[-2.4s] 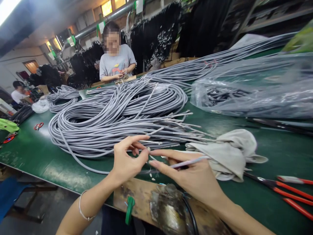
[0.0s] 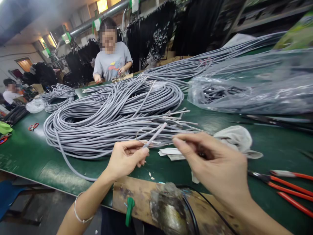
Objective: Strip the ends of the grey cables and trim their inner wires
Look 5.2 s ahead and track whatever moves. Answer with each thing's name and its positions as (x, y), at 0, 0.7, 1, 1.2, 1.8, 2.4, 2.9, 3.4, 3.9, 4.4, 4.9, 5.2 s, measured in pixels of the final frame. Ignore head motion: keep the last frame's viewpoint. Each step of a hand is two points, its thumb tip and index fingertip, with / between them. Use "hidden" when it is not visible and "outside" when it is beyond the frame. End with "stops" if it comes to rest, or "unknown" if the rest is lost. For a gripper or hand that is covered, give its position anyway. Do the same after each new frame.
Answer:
grey cable: (146, 146) (150, 150) (151, 151) (153, 153) (153, 152) (156, 152) (158, 152) (156, 148) (147, 146) (146, 153) (139, 147) (143, 153)
thin dark pick tool: (202, 153) hidden hidden hidden hidden hidden hidden hidden (162, 156) (174, 156) (178, 151) (217, 151)
left hand: (156, 148)/(152, 151) (159, 153)/(156, 151) (161, 154)/(156, 152) (160, 153)/(158, 155) (159, 154)/(158, 154) (158, 154)/(155, 156) (157, 151)/(162, 146) (155, 151)/(155, 149) (147, 136)/(151, 150) (150, 139)/(156, 146) (142, 133)/(146, 145) (141, 133)/(143, 146)
right hand: (175, 139)/(174, 140) (164, 148)/(162, 150) (164, 149)/(161, 153) (160, 150)/(159, 157) (159, 152)/(158, 162) (163, 156)/(161, 166) (169, 154)/(167, 163) (162, 154)/(164, 164) (145, 155)/(153, 142) (152, 150)/(152, 154) (157, 143)/(161, 148) (187, 133)/(194, 140)

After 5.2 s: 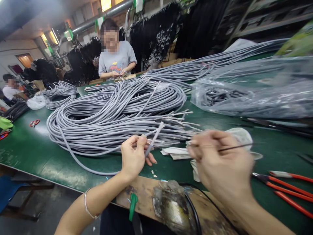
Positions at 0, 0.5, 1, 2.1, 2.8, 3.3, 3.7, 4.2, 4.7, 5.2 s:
grey cable: (148, 150) (154, 153) (147, 150) (139, 148) (149, 152) (154, 155) (146, 150) (153, 153) (144, 147) (155, 156)
thin dark pick tool: (225, 149) hidden hidden (192, 160) (188, 161) (190, 159) (192, 163) hidden hidden hidden
left hand: (148, 131)/(148, 144) (155, 136)/(152, 149) (150, 133)/(146, 145) (159, 143)/(161, 144) (160, 150)/(164, 153) (161, 152)/(168, 156) (157, 148)/(165, 143) (160, 152)/(169, 147) (160, 147)/(165, 150) (169, 157)/(166, 166)
right hand: (195, 132)/(201, 139) (158, 148)/(155, 150) (169, 143)/(168, 147) (173, 147)/(169, 151) (170, 150)/(167, 155) (175, 147)/(169, 153) (175, 150)/(169, 155) (173, 151)/(167, 153) (181, 140)/(173, 141) (166, 146)/(164, 152)

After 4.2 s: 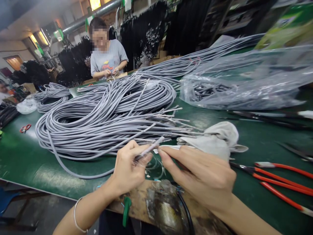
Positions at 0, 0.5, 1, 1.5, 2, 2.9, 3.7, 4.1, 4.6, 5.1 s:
grey cable: (143, 154) (135, 149) (146, 157) (139, 152) (148, 155) (134, 139) (134, 155) (138, 153) (131, 161) (141, 151)
thin dark pick tool: hidden hidden hidden hidden hidden hidden hidden (157, 163) (153, 167) (162, 173)
left hand: (150, 153)/(159, 147) (150, 148)/(155, 150) (159, 158)/(157, 167) (146, 161)/(144, 135) (151, 167)/(150, 136) (142, 141)/(135, 132) (137, 136)/(144, 136) (136, 141)/(138, 140) (118, 133)/(118, 134) (152, 151)/(151, 140)
right hand: (162, 151)/(156, 154) (168, 140)/(162, 141) (154, 148)/(154, 153) (165, 141)/(173, 128) (144, 152)/(144, 152) (145, 144)/(159, 154) (152, 154)/(146, 147) (143, 151)/(136, 152) (144, 154)/(137, 156) (147, 157)/(137, 159)

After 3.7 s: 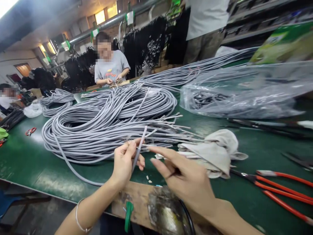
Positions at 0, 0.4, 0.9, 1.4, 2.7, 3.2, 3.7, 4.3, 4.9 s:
grey cable: (135, 159) (139, 157) (133, 165) (142, 155) (135, 159) (131, 157) (131, 158) (132, 160) (132, 161)
thin dark pick tool: hidden (158, 168) (154, 172) (162, 177) hidden hidden hidden hidden hidden
left hand: (138, 141)/(144, 142) (137, 145)/(139, 145) (120, 138)/(120, 139) (152, 154)/(151, 145) (153, 155)/(153, 160) (146, 153)/(150, 156) (147, 155)/(152, 158) (147, 155)/(150, 162) (146, 156)/(149, 161)
right hand: (153, 158)/(147, 151) (144, 156)/(137, 157) (145, 158)/(138, 160) (148, 161)/(138, 163) (155, 152)/(157, 160) (165, 150)/(164, 154) (165, 152)/(163, 155) (164, 152)/(161, 156) (160, 152)/(159, 157)

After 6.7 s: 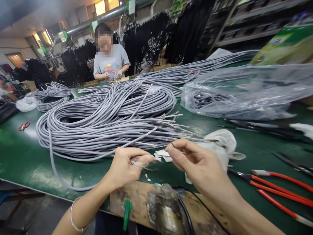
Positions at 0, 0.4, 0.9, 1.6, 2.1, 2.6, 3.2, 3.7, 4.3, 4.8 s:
grey cable: (137, 163) (139, 164) (141, 172) (149, 168) (143, 158) (141, 157) (143, 155) (142, 153) (148, 168) (150, 165)
thin dark pick tool: hidden hidden (167, 159) (179, 159) (190, 159) (193, 160) (190, 163) (188, 158) (187, 151) hidden
left hand: (153, 156)/(156, 165) (151, 156)/(152, 166) (164, 167)/(159, 170) (150, 155)/(150, 162) (153, 152)/(150, 169) (154, 151)/(143, 167) (157, 151)/(147, 166) (156, 149)/(146, 164) (157, 162)/(157, 168) (156, 154)/(155, 170)
right hand: (166, 148)/(167, 155) (164, 158)/(156, 161) (157, 157)/(163, 164) (162, 154)/(165, 163) (169, 148)/(159, 147) (168, 149)/(161, 148) (164, 150)/(158, 139) (162, 149)/(159, 141) (160, 152)/(154, 142) (157, 154)/(156, 159)

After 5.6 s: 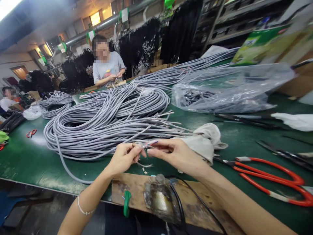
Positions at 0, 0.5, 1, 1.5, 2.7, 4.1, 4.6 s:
grey cable: (139, 148) (146, 159) (136, 144) (134, 151) (147, 158) (132, 143) (134, 145)
red-handled scissors: (257, 174) (257, 174) (257, 174) (257, 174) (257, 174) (257, 174) (244, 170)
left hand: (144, 145)/(144, 158) (145, 156)/(150, 161) (142, 146)/(136, 138) (135, 136)/(140, 147) (149, 158)/(154, 161) (137, 144)/(141, 141) (138, 146)/(143, 142)
right hand: (146, 150)/(143, 147) (151, 147)/(154, 154) (150, 143)/(158, 149) (141, 145)/(150, 157) (152, 144)/(159, 156) (289, 173)/(259, 162) (255, 173)/(236, 163)

